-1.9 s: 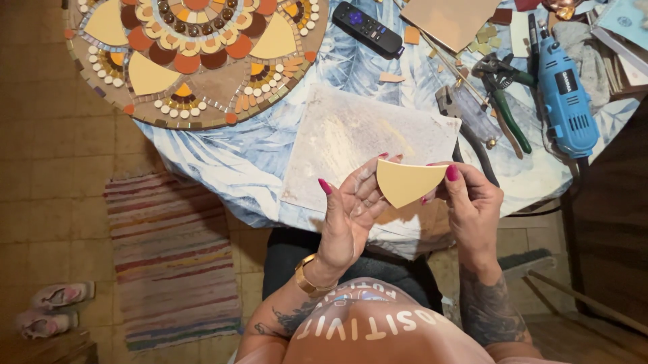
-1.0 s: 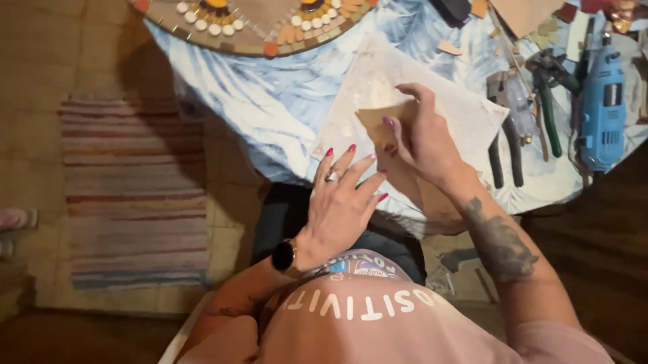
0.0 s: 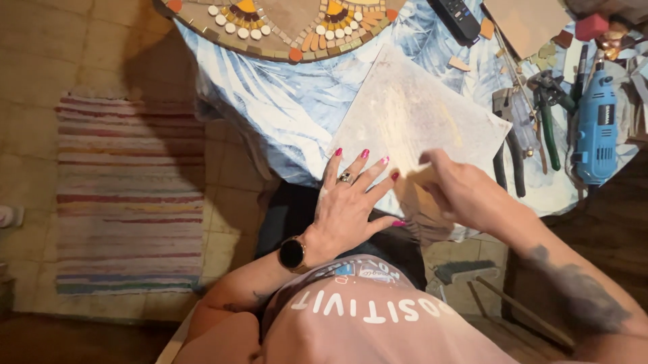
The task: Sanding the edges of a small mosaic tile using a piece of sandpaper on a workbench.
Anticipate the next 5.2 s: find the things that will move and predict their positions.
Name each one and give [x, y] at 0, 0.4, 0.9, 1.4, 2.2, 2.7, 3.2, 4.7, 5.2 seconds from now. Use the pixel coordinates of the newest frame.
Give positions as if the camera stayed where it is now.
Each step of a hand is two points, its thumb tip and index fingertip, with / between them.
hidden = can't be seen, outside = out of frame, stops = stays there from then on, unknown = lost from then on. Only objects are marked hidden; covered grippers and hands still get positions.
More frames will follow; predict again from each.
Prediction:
yellow triangular mosaic tile: [413, 186] [383, 106] [432, 205] [449, 196] [433, 189] [434, 185] [429, 177] [446, 131] [440, 107]
whitish sandpaper sheet: [415, 126] [432, 131] [421, 130] [427, 138] [427, 138] [427, 138] [427, 138] [404, 149] [395, 151]
left hand: [399, 220]/[396, 177] [396, 224]/[391, 184] [398, 220]/[395, 179] [424, 188]/[443, 167] [409, 180]/[422, 159] [404, 160]/[411, 140] [436, 187]/[436, 161] [454, 149]/[445, 135] [447, 125]/[433, 111]
right hand: [431, 185]/[427, 160] [384, 111]/[396, 80] [447, 211]/[445, 181] [436, 198]/[467, 172] [487, 190]/[452, 161] [503, 192]/[449, 161] [482, 187]/[440, 159] [512, 139]/[520, 133] [458, 141]/[499, 129]

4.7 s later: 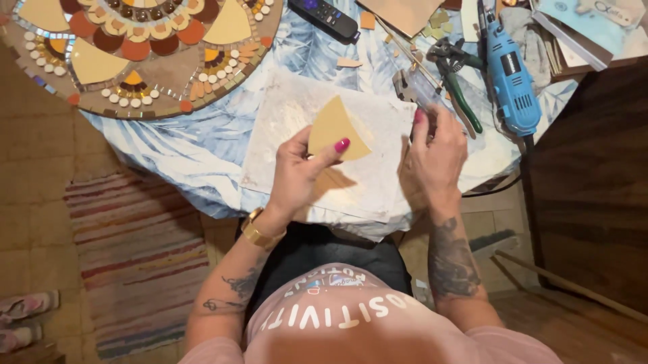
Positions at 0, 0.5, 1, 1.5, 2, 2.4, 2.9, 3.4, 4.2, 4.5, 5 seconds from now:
yellow triangular mosaic tile: [335, 131] [331, 110] [338, 105] [342, 107] [338, 104] [330, 101] [330, 101] [326, 99] [327, 103] [330, 102] [334, 108]
whitish sandpaper sheet: [329, 154] [336, 155] [332, 158] [335, 160] [336, 156] [327, 151] [324, 153] [292, 120] [296, 119] [295, 116] [296, 128]
left hand: [346, 146]/[338, 134] [342, 124]/[329, 116] [342, 110]/[335, 111] [343, 114]/[339, 111] [339, 112]/[337, 107] [326, 105]/[328, 107] [339, 113]/[326, 112] [337, 107]/[324, 113] [335, 109]/[325, 115] [337, 111]/[327, 115] [341, 114]/[330, 116]
right hand: [417, 114]/[426, 105] [386, 128]/[422, 104] [387, 129]/[412, 108] [379, 141]/[401, 119] [386, 125]/[414, 94] [375, 128]/[389, 106] [357, 133]/[348, 113] [358, 136]/[346, 119] [354, 138]/[346, 123] stops

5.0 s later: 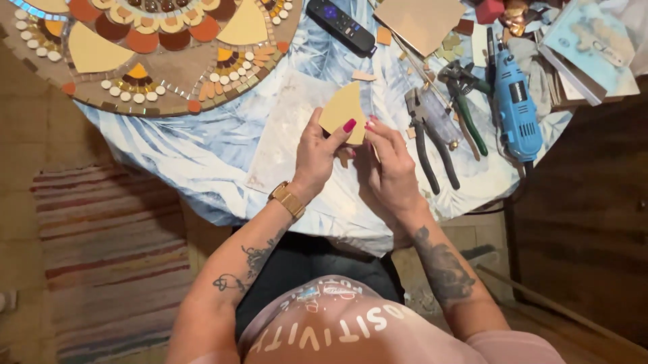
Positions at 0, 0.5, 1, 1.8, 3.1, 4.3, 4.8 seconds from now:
right hand: [366, 142]/[361, 131] [369, 143]/[363, 133] [365, 144]/[363, 133] [368, 145]/[365, 133] [376, 145]/[367, 134] [376, 146]/[366, 137] [381, 142]/[373, 133]

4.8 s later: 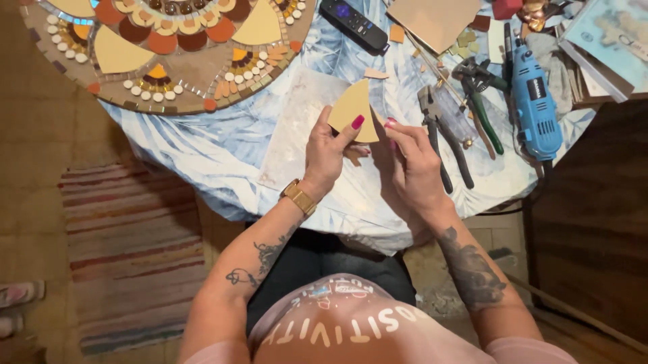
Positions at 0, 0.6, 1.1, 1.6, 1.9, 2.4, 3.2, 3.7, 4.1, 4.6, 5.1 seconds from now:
yellow triangular mosaic tile: [353, 112] [348, 109] [350, 110] [362, 120] [373, 130] [376, 133] [379, 133] [386, 136] [380, 133] [366, 129] [366, 129]
whitish sandpaper sheet: [308, 129] [304, 129] [304, 129] [311, 129] [316, 134] [321, 135] [331, 134] [334, 134] [333, 133] [319, 136] [318, 136]
left hand: [359, 120]/[348, 120] [352, 115]/[343, 118] [355, 117]/[344, 119] [369, 129]/[358, 131] [380, 140]/[369, 141] [385, 143]/[372, 143] [389, 144]/[378, 147] [395, 147]/[381, 149] [390, 145]/[379, 145] [372, 135]/[362, 134] [373, 139]/[362, 139]
right hand: [393, 141]/[384, 131] [377, 150]/[371, 138] [392, 141]/[382, 129] [380, 145]/[372, 132] [393, 135]/[386, 125] [396, 136]/[388, 128] [399, 131]/[391, 129] [409, 125]/[402, 125] [401, 126]/[396, 128] [382, 161]/[382, 137] [388, 140]/[383, 123]

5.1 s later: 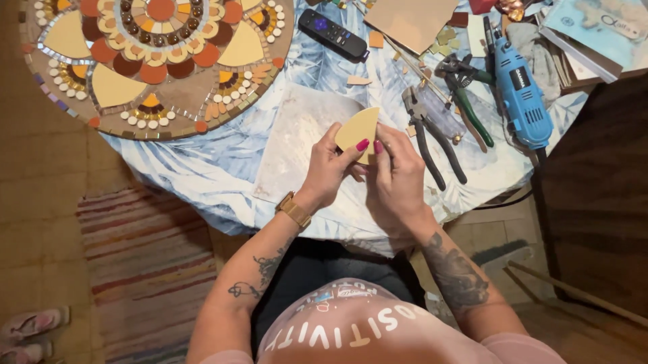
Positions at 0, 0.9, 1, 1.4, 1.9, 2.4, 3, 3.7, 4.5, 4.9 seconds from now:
right hand: [377, 142]/[370, 126] [378, 146]/[373, 134] [381, 143]/[375, 131] [384, 142]/[377, 130] [389, 128]/[381, 121] [376, 143]/[370, 131] [373, 148]/[369, 135] [401, 148]/[392, 133] [375, 146]/[369, 130] [374, 147]/[373, 130]

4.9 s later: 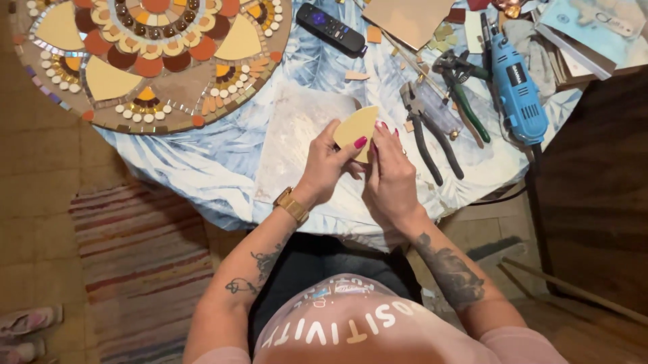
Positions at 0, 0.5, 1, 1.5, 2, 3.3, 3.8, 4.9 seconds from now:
yellow triangular mosaic tile: [356, 131] [359, 133] [362, 139] [359, 138] [346, 128] [342, 126] [336, 120] [326, 120]
whitish sandpaper sheet: [308, 144] [308, 145] [311, 147] [309, 148] [301, 146] [298, 150] [290, 153] [287, 160]
left hand: [363, 138]/[354, 140] [367, 142]/[358, 141] [370, 145]/[360, 148] [366, 144]/[358, 146] [351, 132]/[344, 135] [347, 130]/[340, 133] [342, 127]/[335, 127] [330, 126]/[324, 129]
right hand: [369, 145]/[368, 128] [377, 142]/[369, 127] [386, 125]/[381, 111] [377, 142]/[373, 126] [361, 165]/[363, 144] [392, 138]/[381, 129] [365, 155]/[359, 139] [380, 155]/[373, 139]

